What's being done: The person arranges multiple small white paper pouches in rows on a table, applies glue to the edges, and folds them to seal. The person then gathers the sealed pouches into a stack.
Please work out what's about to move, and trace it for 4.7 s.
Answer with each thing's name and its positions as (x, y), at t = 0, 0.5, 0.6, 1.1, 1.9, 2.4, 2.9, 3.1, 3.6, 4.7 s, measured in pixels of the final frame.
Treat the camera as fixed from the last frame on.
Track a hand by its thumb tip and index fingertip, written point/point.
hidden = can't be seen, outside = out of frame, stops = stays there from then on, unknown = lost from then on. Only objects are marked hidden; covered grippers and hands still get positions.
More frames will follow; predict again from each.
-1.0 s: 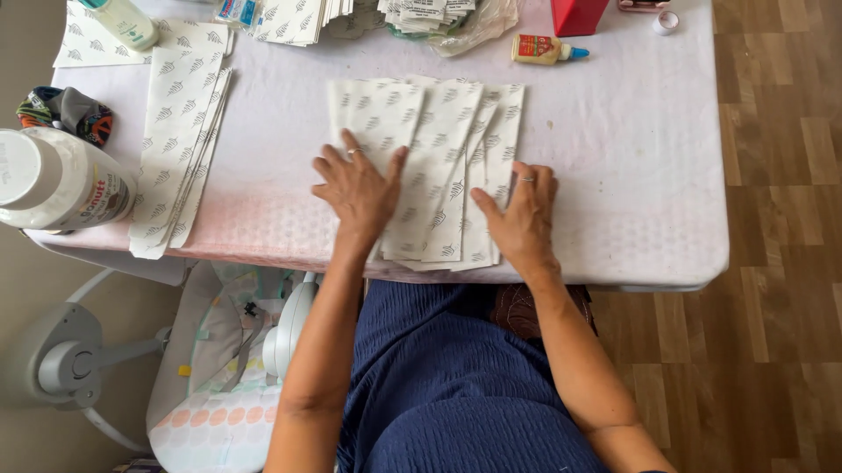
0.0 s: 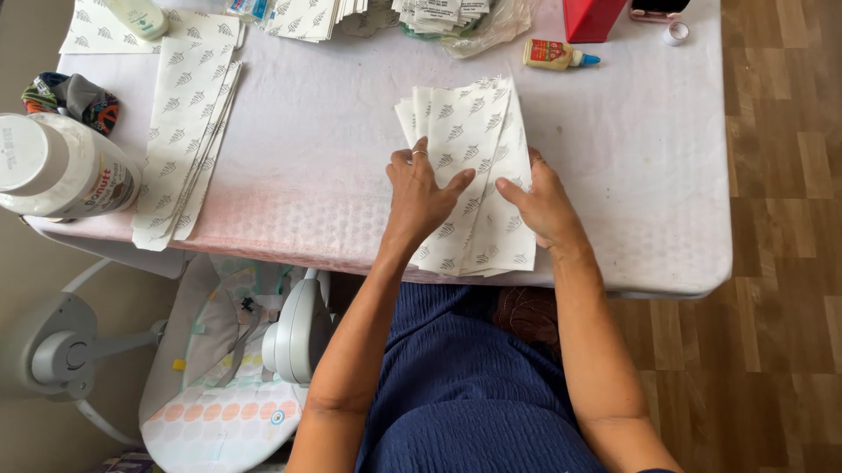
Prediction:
stack of white leaf-print paper pouches: (474, 177) (486, 178) (486, 183) (489, 161) (469, 161) (478, 169) (498, 198) stops
left hand: (471, 173)/(422, 147) (473, 179)/(428, 157) (481, 178)/(438, 159) (456, 166)/(418, 149) (464, 179)/(447, 160) (470, 177)/(447, 146) (423, 205)/(392, 160) (438, 215)/(427, 171) (447, 209)/(428, 175) (449, 208)/(429, 177)
right hand: (489, 180)/(501, 145) (497, 177)/(513, 147) (499, 174)/(516, 139) (489, 193)/(515, 129) (555, 182)/(557, 184) (543, 222)/(594, 160) (561, 214)/(583, 183) (558, 222)/(611, 170) (610, 211)/(614, 203) (608, 200)/(611, 199)

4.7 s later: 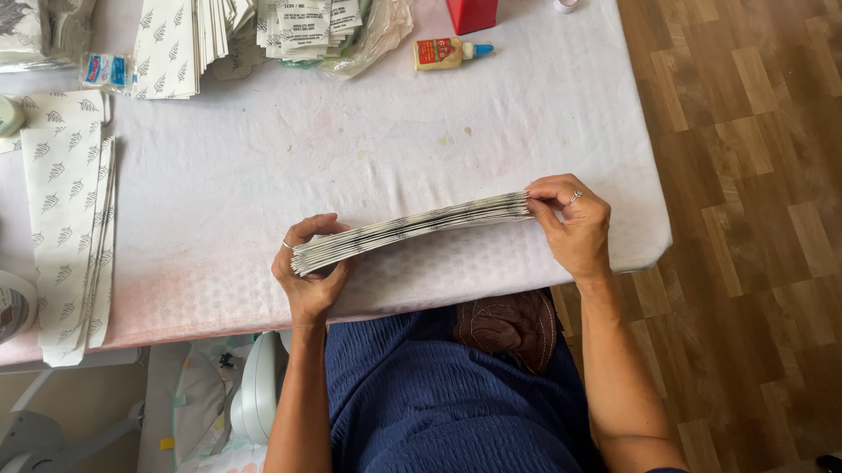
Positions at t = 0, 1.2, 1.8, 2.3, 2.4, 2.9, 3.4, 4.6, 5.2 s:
stack of white leaf-print paper pouches: (410, 227) (408, 227) (407, 226) (409, 220) (410, 219) (411, 221) (425, 336) (374, 428) (313, 423)
left hand: (362, 247)/(332, 220) (353, 246)/(330, 224) (355, 246)/(331, 221) (355, 241)/(336, 218) (353, 244)/(334, 215) (361, 240)/(343, 222) (366, 386)/(284, 266) (369, 421)/(356, 418) (312, 398)/(305, 395)
right hand: (528, 197)/(530, 196) (537, 201)/(530, 188) (520, 215)/(531, 208) (503, 220)/(540, 148) (509, 211)/(524, 153) (508, 213)/(507, 196) (541, 336)/(575, 270) (386, 419)/(359, 387) (375, 413)/(320, 339)

